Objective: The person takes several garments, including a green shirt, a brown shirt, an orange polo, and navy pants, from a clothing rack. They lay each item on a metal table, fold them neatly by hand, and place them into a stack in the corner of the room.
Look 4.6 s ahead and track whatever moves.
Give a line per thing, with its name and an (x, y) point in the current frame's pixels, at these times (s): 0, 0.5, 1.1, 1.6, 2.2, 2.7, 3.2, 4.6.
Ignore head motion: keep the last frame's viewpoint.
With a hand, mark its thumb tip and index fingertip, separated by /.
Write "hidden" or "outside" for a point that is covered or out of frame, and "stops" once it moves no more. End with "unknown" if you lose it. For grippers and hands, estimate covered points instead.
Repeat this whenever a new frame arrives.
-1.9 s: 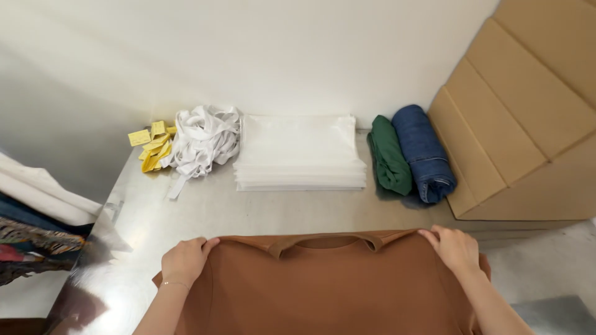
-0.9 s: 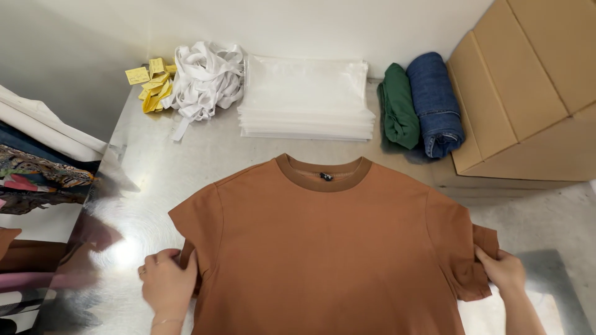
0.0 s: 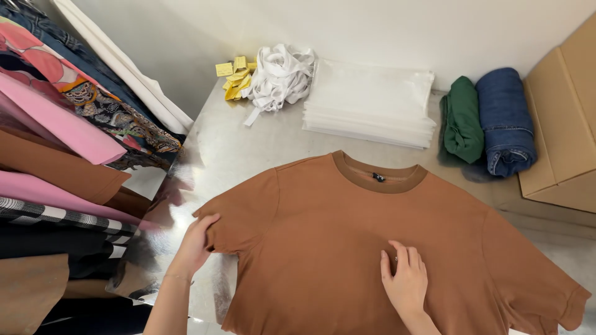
brown t-shirt: (365, 261) (375, 255) (378, 247) (377, 250) (362, 255) (368, 255) (377, 254) (353, 248)
left hand: (219, 216)/(224, 215) (305, 246)/(303, 225) (297, 189)/(291, 169) (281, 275)/(278, 278) (343, 222)/(338, 200) (372, 229)/(373, 211) (431, 216)/(427, 227) (434, 284)/(435, 253)
right hand: (387, 255)/(392, 244) (372, 254)/(377, 238) (328, 225)/(330, 209) (333, 223)/(342, 230) (544, 291)/(566, 318) (561, 274)/(554, 275) (411, 310)/(417, 279) (433, 230)/(439, 211)

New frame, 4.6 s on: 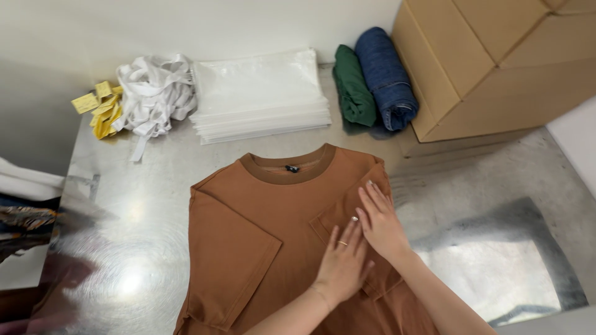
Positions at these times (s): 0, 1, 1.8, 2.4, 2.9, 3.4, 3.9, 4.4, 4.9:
brown t-shirt: (296, 253) (301, 246) (300, 241) (305, 261) (306, 269) (308, 270) (309, 288) (311, 288) (314, 297)
left hand: (374, 262)/(367, 231) (194, 209)/(173, 201) (196, 196)/(185, 186) (183, 235)/(193, 231) (181, 240)/(194, 235) (207, 243)/(206, 225) (214, 276)/(206, 274) (207, 266)/(209, 253) (221, 282)/(208, 259)
right hand: (359, 210)/(360, 188) (396, 228)/(407, 199) (379, 173)/(382, 157) (408, 211)/(400, 208) (402, 206)/(399, 208) (387, 224)/(380, 200) (392, 262)/(393, 250) (395, 231)/(379, 212) (393, 253)/(391, 229)

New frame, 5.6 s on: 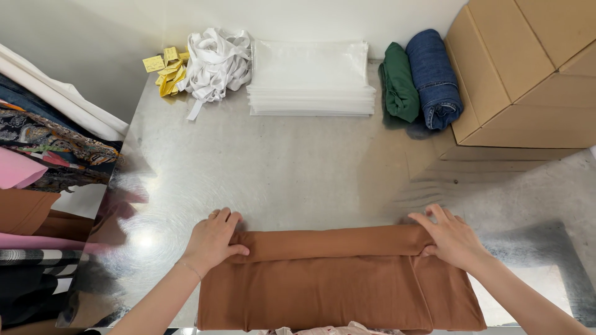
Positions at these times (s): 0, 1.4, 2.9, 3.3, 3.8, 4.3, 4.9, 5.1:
brown t-shirt: (337, 274) (340, 284) (330, 244) (329, 244) (331, 252) (406, 223) (421, 200) (419, 149)
left hand: (248, 252)/(236, 224) (250, 283)/(240, 264) (254, 261)/(251, 244) (268, 279)/(252, 256) (293, 268)/(285, 279) (412, 210)/(412, 212) (421, 214)/(406, 215) (417, 162)/(407, 159)
right hand: (427, 252)/(412, 216) (430, 256)/(435, 241) (413, 223)/(407, 213) (414, 246)/(413, 235) (346, 245)/(333, 234) (383, 244)/(372, 238) (418, 211)/(407, 216) (410, 183)/(423, 175)

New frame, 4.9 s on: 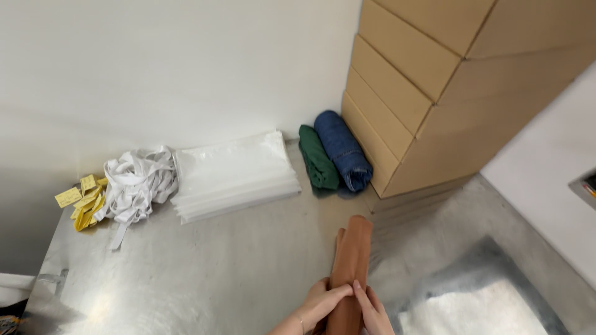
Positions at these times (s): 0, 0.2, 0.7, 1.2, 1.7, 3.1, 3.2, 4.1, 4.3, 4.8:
brown t-shirt: (350, 272) (332, 225) (307, 163) (303, 154) (308, 161) stops
left hand: (355, 286)/(348, 285) (337, 234)/(332, 229) (312, 173)/(294, 158) (322, 179)/(316, 164) (238, 228)/(240, 217) unknown
right hand: (354, 280)/(351, 285) (335, 258)/(350, 241) (325, 172)/(322, 180) (321, 194)/(325, 183) (315, 176)/(311, 175) unknown

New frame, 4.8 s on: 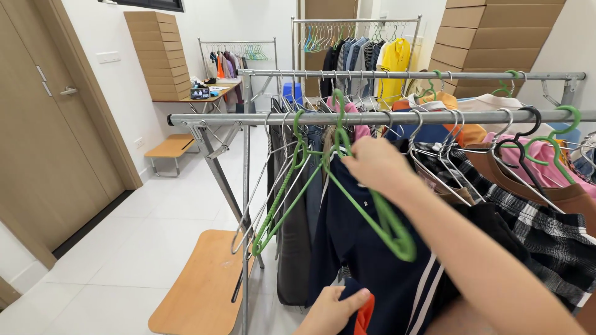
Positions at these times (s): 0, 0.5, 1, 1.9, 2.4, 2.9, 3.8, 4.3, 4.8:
orange polo shirt with navy collar: (359, 312) outside outside outside hidden hidden hidden hidden hidden
green plastic hanger: (354, 181) (331, 186) (331, 186) (331, 186) hidden hidden hidden hidden hidden
left hand: (369, 291)/(352, 308) (356, 309)/(345, 320) outside outside unknown
right hand: (344, 159)/(357, 170) (325, 191)/(334, 172) outside outside unknown

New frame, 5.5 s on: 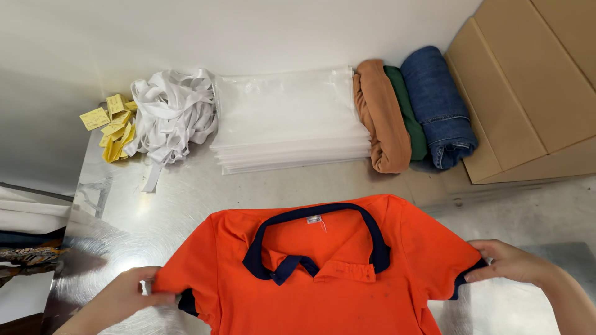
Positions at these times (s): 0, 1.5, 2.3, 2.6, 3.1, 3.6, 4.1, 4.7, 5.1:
orange polo shirt with navy collar: (321, 284) (322, 302) (326, 315) (321, 319) (319, 300) (334, 277) (331, 279) (337, 275) (339, 280)
left hand: (173, 298)/(173, 288) (231, 313)/(225, 332) outside outside (172, 286)/(170, 299) (273, 285)/(267, 287) (258, 257)/(246, 231) stops
right hand: (464, 277)/(450, 259) (427, 279)/(424, 273) outside (397, 326)/(402, 310) (436, 269)/(462, 258) (431, 259)/(453, 277) (446, 257)/(467, 283) (469, 268)/(476, 274) (470, 262)/(483, 262)

